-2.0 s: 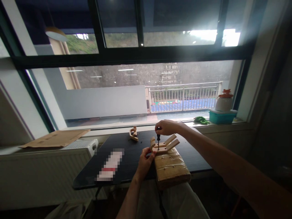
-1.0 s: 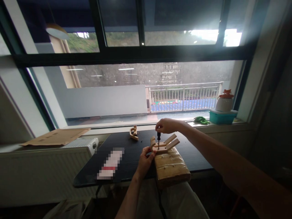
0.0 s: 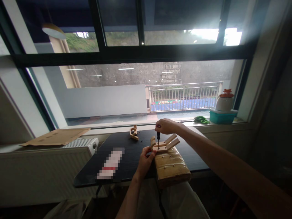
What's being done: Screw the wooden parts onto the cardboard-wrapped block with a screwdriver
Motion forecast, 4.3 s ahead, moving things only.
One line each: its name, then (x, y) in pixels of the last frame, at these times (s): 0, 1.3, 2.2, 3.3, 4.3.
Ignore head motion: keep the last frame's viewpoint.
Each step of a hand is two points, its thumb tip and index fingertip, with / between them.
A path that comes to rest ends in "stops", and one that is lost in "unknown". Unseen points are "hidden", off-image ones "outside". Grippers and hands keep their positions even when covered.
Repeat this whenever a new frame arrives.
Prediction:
right hand: (156, 133)/(156, 130) (155, 132)/(159, 135) (156, 132)/(156, 132) stops

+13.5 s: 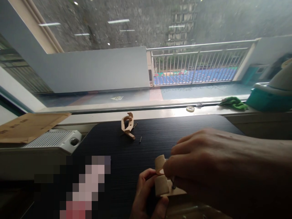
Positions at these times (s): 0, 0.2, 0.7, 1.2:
black-handled screwdriver: (174, 180) (174, 171) (173, 180) (175, 183)
right hand: (185, 190)/(194, 202) (183, 177)/(189, 188) (185, 195)/(195, 206) (186, 186)/(196, 201)

